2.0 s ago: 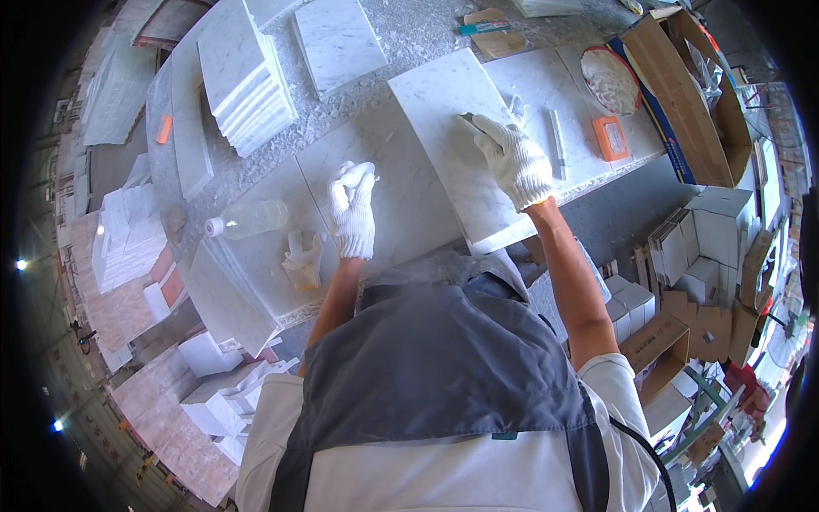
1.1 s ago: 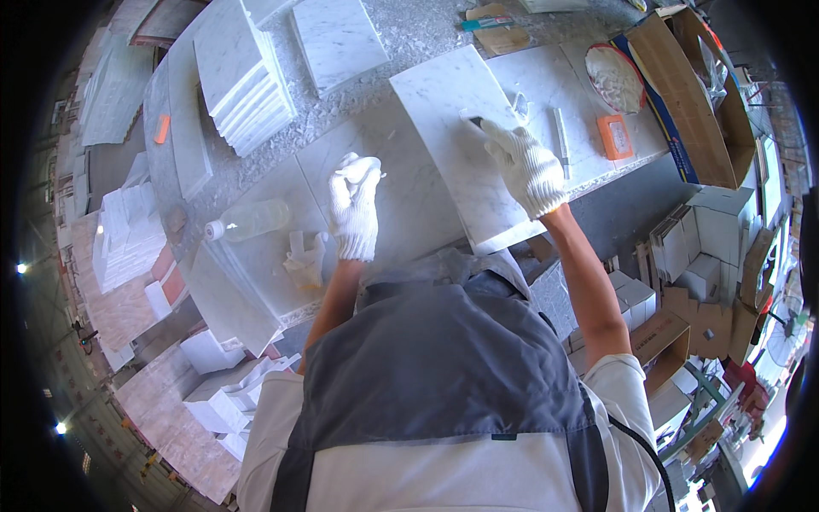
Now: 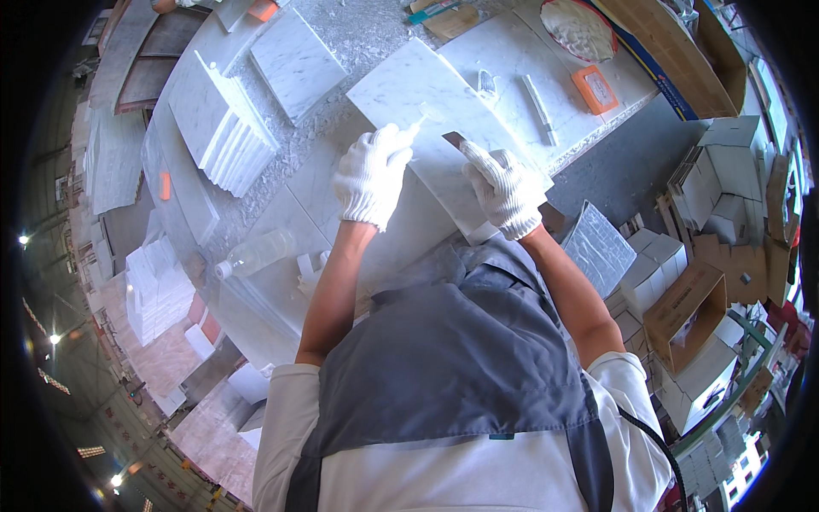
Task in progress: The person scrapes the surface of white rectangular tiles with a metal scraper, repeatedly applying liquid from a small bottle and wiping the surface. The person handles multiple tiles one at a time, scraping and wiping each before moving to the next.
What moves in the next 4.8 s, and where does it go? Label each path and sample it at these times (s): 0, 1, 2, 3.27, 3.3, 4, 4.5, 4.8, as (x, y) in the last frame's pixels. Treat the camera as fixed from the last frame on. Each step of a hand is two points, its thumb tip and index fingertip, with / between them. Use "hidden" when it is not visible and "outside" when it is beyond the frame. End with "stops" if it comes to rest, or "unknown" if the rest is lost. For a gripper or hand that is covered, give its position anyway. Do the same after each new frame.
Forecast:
flat metal scraper blade: (454, 140) (454, 140) (458, 141) (466, 141) (465, 141) (490, 136) (438, 204) (449, 176)
small white squeeze bottle: (408, 133) (411, 129) (411, 126) (324, 201) stops
left hand: (406, 154)/(391, 131) (407, 146)/(402, 132) (408, 150)/(397, 131) (338, 201)/(312, 196) (338, 203)/(310, 198) (417, 167)/(395, 142) (454, 140)/(421, 93) (441, 108)/(410, 66)
right hand: (471, 172)/(464, 148) (468, 196)/(466, 149) (474, 171)/(469, 148) (477, 168)/(473, 141) (477, 168)/(473, 142) (492, 170)/(494, 135) (468, 219)/(443, 185) (487, 198)/(470, 160)

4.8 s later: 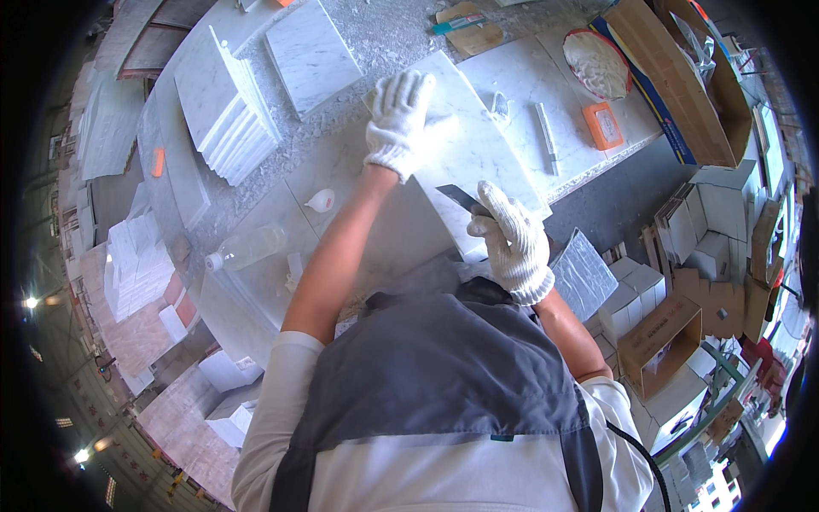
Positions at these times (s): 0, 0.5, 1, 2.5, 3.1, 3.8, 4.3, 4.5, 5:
flat metal scraper blade: (458, 197) (483, 204) (490, 215) (469, 140) (442, 121) (435, 151) (540, 170) (559, 177) (522, 181)
left hand: (453, 125)/(429, 78) (438, 147)/(424, 101) (439, 148)/(419, 98) (444, 178)/(393, 158) (444, 183)/(398, 159) (439, 185)/(394, 156) (476, 187)/(469, 159) (401, 133)/(379, 107) (448, 135)/(425, 115)
right hand: (491, 222)/(482, 186) (490, 241)/(488, 209) (503, 234)/(496, 221) (468, 171)/(474, 139) (446, 151)/(449, 124) (455, 177)/(448, 149) (539, 205)/(549, 179) (554, 206)/(563, 185) (524, 205)/(530, 174)

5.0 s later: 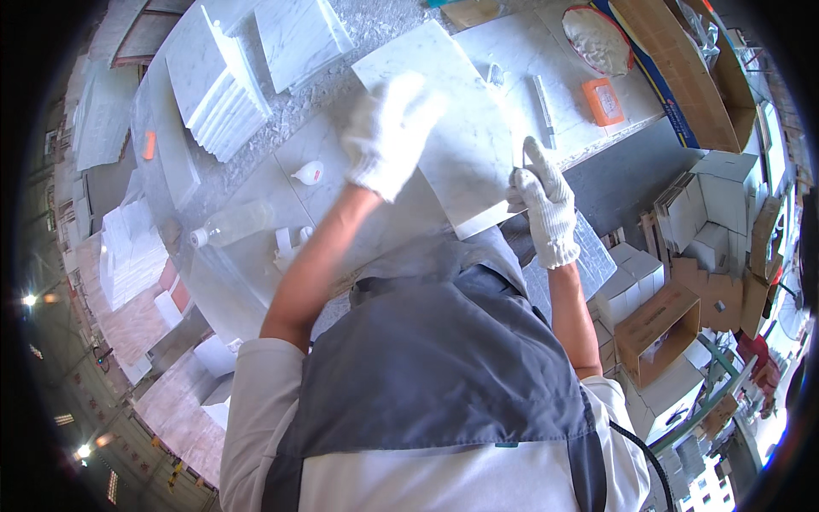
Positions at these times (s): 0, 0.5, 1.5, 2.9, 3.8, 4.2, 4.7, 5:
flat metal scraper blade: (518, 151) (491, 188) (461, 144) (468, 161) (478, 149) (473, 159) stops
metal putty blade: hidden hidden hidden (484, 138) (458, 161) (490, 141) (482, 144) (482, 142)
left hand: (439, 100)/(416, 81) (447, 191)/(452, 188) (477, 169)/(481, 172) (467, 177)/(467, 181) (468, 177)/(466, 176) (469, 183)/(469, 186) stops
right hand: (520, 176)/(527, 145) (508, 220)/(501, 189) (520, 185)/(515, 159) (503, 159)/(500, 137) (491, 177)/(476, 155) (501, 168)/(496, 142) stops

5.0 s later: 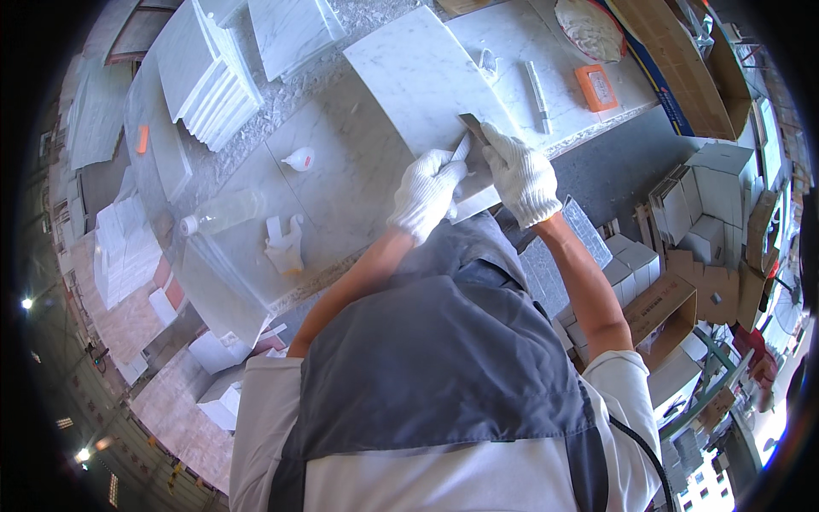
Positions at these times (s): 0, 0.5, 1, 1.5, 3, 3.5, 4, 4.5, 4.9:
flat metal scraper blade: (462, 147) (465, 142) (468, 137) (467, 149) (466, 150) (467, 134) (467, 117) (536, 131) (638, 166)
metal putty blade: (473, 125) (480, 122) (464, 143) (484, 135) (494, 146) (555, 67) (583, 57) (604, 50) (604, 50)
left hand: (463, 164)/(461, 167) (461, 167)/(458, 165) (462, 168)/(456, 169) (434, 166)/(442, 155) (437, 168)/(442, 154) (436, 120)/(426, 109) (444, 139)/(443, 145) (507, 155)/(509, 161) (474, 100)/(477, 64)
right hand: (489, 151)/(486, 128) (493, 148)/(487, 124) (490, 163)/(478, 138) (502, 160)/(492, 127) (499, 184)/(494, 155) (567, 93)/(563, 78) (613, 50)/(614, 43) (520, 149)/(502, 140) (636, 177)/(619, 160)

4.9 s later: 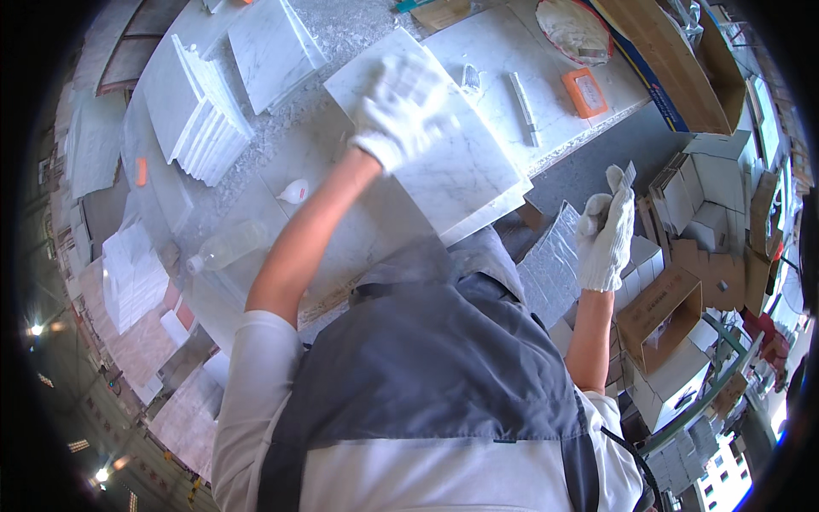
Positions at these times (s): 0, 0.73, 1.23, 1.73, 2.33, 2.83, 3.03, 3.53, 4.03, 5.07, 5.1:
flat metal scraper blade: (628, 177) (559, 167) (521, 139) (427, 96) (404, 94) (403, 94) (396, 94) (392, 97) (396, 119) (390, 123) (390, 123)
left hand: (459, 122)/(459, 84) (432, 130)/(421, 90) (412, 109)/(400, 80) (456, 235)/(459, 204) (439, 211)/(443, 182) stops
right hand: (627, 190)/(610, 171) (558, 195)/(545, 187) (522, 181)/(521, 161) (453, 124)/(445, 98) (439, 102)/(421, 84) (438, 106)/(420, 89) (433, 104)/(414, 86) (430, 99)/(410, 83) (437, 116)/(413, 107) (424, 105)/(400, 100) (424, 106)/(400, 103)

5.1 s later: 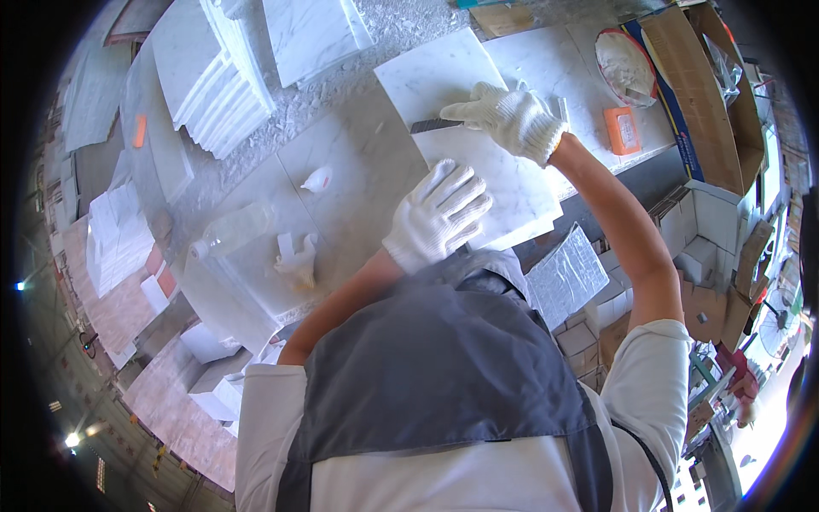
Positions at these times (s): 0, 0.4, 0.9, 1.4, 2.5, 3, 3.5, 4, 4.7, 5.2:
flat metal scraper blade: (434, 124) (439, 93) (451, 100) (460, 97) (440, 113) (447, 95) (439, 120) (438, 92) (460, 89) (452, 118)
right hand: (473, 114)/(447, 105) (475, 107)/(449, 95) (490, 117)/(473, 94) (494, 127)/(479, 101) (486, 119)/(464, 103) (486, 106)/(464, 89) (487, 120)/(463, 103) (480, 102)/(454, 84) (490, 117)/(465, 95) (495, 128)/(479, 106)

